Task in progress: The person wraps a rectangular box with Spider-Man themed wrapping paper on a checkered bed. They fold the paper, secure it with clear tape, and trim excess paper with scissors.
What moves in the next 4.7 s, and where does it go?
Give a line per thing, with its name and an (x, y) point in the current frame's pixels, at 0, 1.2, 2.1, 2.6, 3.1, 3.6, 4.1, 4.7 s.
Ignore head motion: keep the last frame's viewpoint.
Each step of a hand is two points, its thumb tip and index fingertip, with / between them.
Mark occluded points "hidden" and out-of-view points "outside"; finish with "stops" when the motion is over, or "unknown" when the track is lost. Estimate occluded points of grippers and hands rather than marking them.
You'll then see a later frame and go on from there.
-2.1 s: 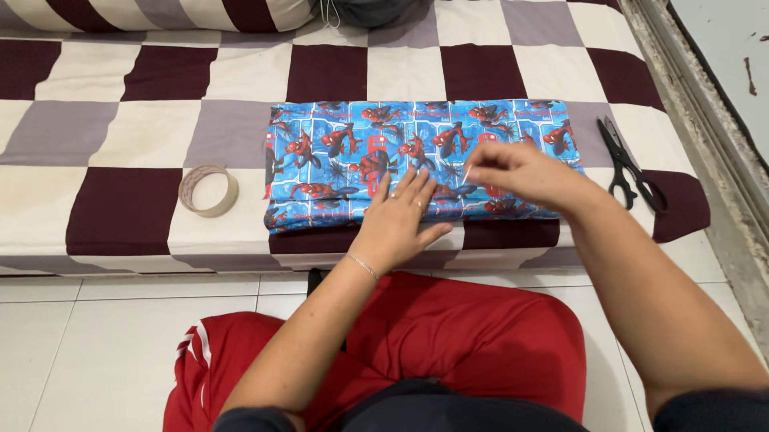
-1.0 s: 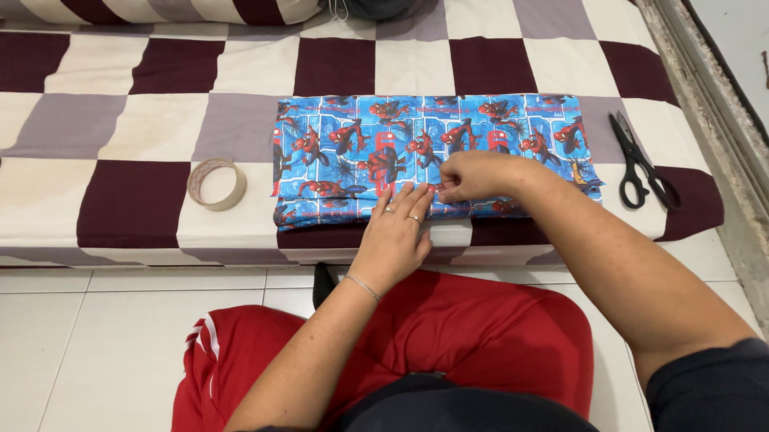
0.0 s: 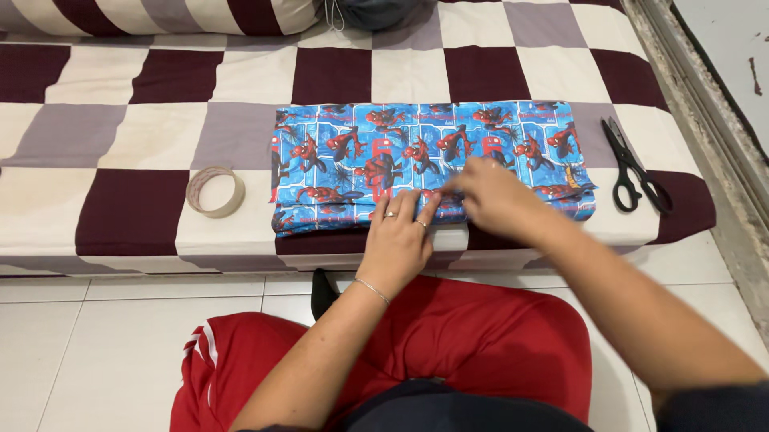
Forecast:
roll of clear tape: (215, 192) (209, 194) (399, 235) (455, 265) (463, 276) (445, 264) (448, 242) (474, 247)
black scissors: (630, 168) (630, 168) (630, 168) (630, 168) (630, 168) (628, 170) (640, 191) (578, 245)
left hand: (426, 237)/(435, 194) (238, 217)/(201, 183) (395, 291)/(380, 242) (466, 306)/(471, 203) (475, 288)/(489, 213) (450, 264)/(472, 193) (459, 240)/(477, 164) (489, 249)/(511, 171)
right hand: (468, 200)/(443, 188) (492, 226)/(480, 209) (452, 236)/(450, 160) (474, 240)/(482, 234) (506, 212)/(513, 206) (624, 182)/(651, 157) (634, 226)/(629, 192) (605, 294)/(575, 242)

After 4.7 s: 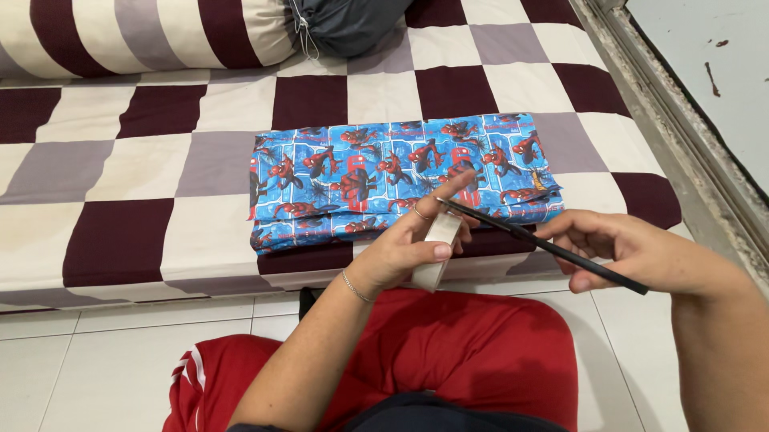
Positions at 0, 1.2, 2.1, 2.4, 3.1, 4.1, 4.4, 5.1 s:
box wrapped in Spider-Man paper: (402, 181) (402, 181) (402, 181) (402, 181) (402, 181) (402, 181) (396, 171) (446, 126)
roll of clear tape: (436, 252) (192, 213) stops
black scissors: (541, 244) (610, 169) stops
left hand: (450, 253)/(469, 178) (390, 240)/(382, 169) (365, 239)/(354, 199) (344, 256)/(333, 212) (340, 257)/(333, 213) (358, 243)/(348, 201) (370, 269)/(351, 258) (426, 151)/(407, 110)
right hand: (569, 288)/(539, 242) (418, 171)/(394, 158) (371, 192)/(378, 196) (360, 203)/(371, 204) (359, 208)/(372, 205) (371, 207)/(391, 180) (455, 113)/(464, 89) (498, 188)/(512, 197)

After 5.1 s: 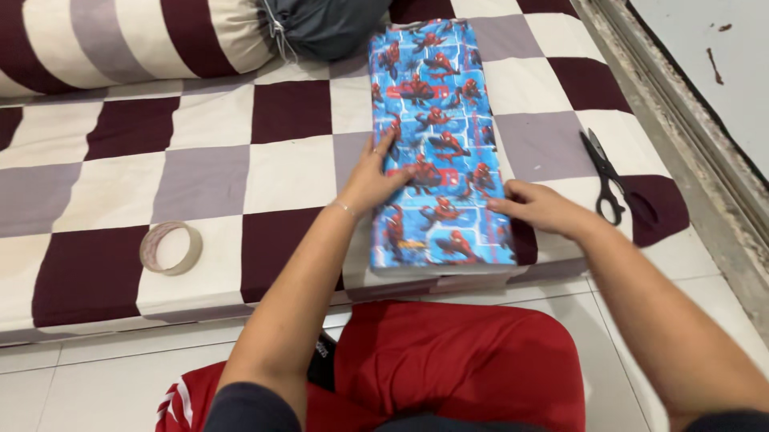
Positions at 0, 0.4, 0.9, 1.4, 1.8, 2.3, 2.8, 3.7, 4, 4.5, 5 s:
box wrapped in Spider-Man paper: (435, 144) (433, 140) (427, 108) (427, 117) (426, 125) (434, 121) (429, 131) stops
roll of clear tape: (171, 248) (171, 248) (171, 248) (171, 248) (171, 248) (171, 248) (171, 248) (171, 248) (171, 248) (178, 244) (311, 267)
left hand: (416, 170)/(394, 127) (463, 237)/(463, 172) (454, 209)/(474, 152) (400, 212)/(407, 152) (395, 252)/(407, 179) (395, 219)/(410, 188) (398, 223)/(413, 191) (387, 228)/(402, 211) (334, 244)/(333, 229) (217, 268)/(139, 221) (326, 314)/(272, 196)
right hand: (492, 204)/(508, 212) (483, 230)/(491, 185) (494, 198)/(510, 190) (435, 230)/(427, 209) (485, 228)/(487, 198) (503, 219)/(511, 201) (444, 251)/(459, 233) (435, 219)/(427, 215) (431, 219)/(424, 216) (403, 271)/(391, 269) (420, 283)/(410, 227)

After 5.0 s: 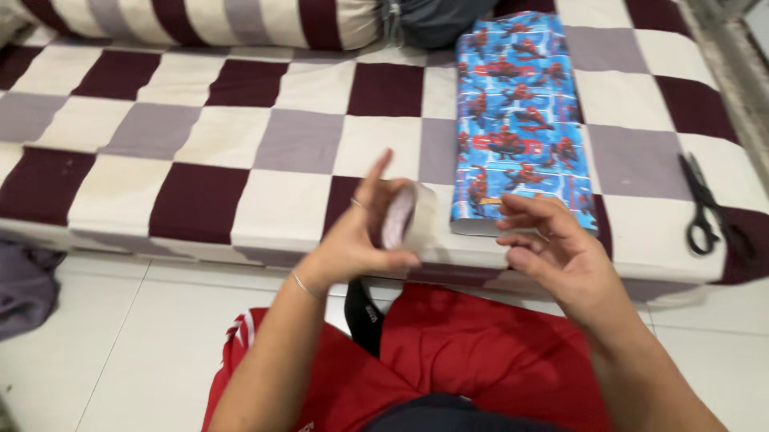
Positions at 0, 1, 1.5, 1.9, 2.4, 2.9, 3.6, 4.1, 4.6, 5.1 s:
roll of clear tape: (408, 223) (521, 280) (529, 293) (512, 280) (519, 266) (527, 263) (381, 187) (383, 194) stops
black scissors: (705, 206) (705, 206) (705, 206) (713, 211) (699, 294) (647, 282) (705, 210) stops
left hand: (415, 268)/(385, 154) (536, 329)/(553, 248) (560, 310)/(582, 236) (540, 274)/(557, 213) (540, 257)/(565, 189) (550, 258)/(575, 188) (407, 203)/(411, 140) (514, 285)/(531, 213) (506, 289)/(526, 219) (467, 234)/(473, 230)
right hand: (513, 257)/(511, 203) (558, 272)/(562, 268) (592, 243)/(601, 239) (701, 232)/(751, 208) (694, 329)/(671, 274) (671, 325)/(633, 273) (701, 233)/(723, 214) (548, 221)/(525, 207) (527, 223)/(510, 211) (531, 205)/(523, 213)

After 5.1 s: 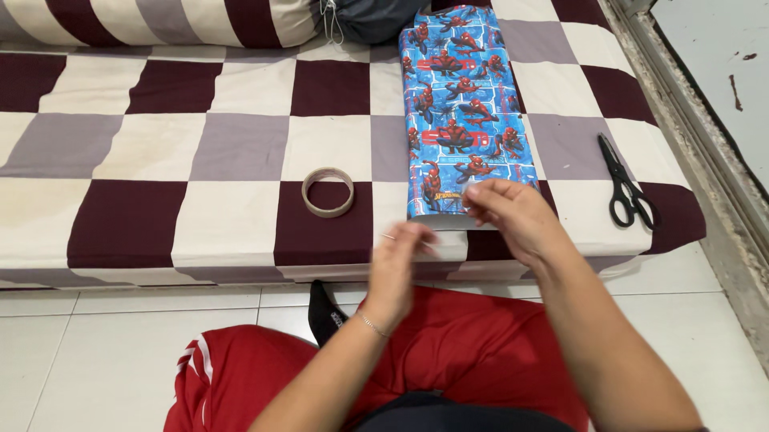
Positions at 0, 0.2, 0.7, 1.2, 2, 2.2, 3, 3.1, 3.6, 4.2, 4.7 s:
left hand: (414, 223)/(421, 219) (416, 210)/(434, 202) (410, 188)/(434, 185) (411, 194)/(433, 189) (419, 199)/(443, 192) (420, 201)/(448, 195) (499, 215)/(486, 193) (507, 216)/(519, 160) (516, 218)/(531, 173) (510, 198)/(529, 175) (505, 209)/(528, 175)
right hand: (472, 189)/(466, 198) (447, 181)/(443, 191) (432, 177)/(436, 191) (425, 184)/(436, 190) (428, 184)/(439, 189) (428, 186)/(449, 189) (532, 221)/(537, 207) (523, 220)/(529, 206) (513, 226)/(509, 210) (502, 225)/(498, 209) (533, 194)/(543, 176)

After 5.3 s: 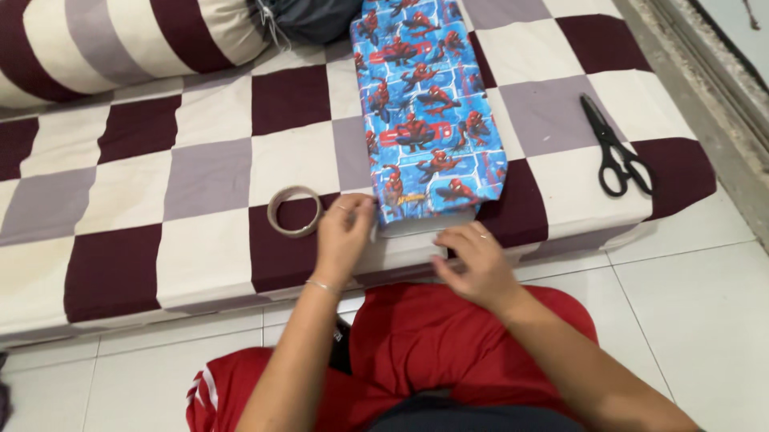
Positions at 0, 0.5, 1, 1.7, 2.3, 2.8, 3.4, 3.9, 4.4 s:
left hand: (366, 201)/(368, 202) (380, 218)/(376, 203) (398, 221)/(396, 209) (394, 202)/(395, 175) (389, 197)/(409, 168) (396, 192)/(425, 189) (404, 204)/(424, 180) (401, 202)/(408, 164) (402, 211)/(416, 169)
right hand: (440, 255)/(442, 241) (397, 223)/(408, 208) (421, 209)/(422, 194) (407, 236)/(415, 205) (415, 241)/(420, 215) (493, 194)/(482, 185) (491, 186)/(500, 185) (506, 175)/(506, 145) (504, 170)/(493, 155)

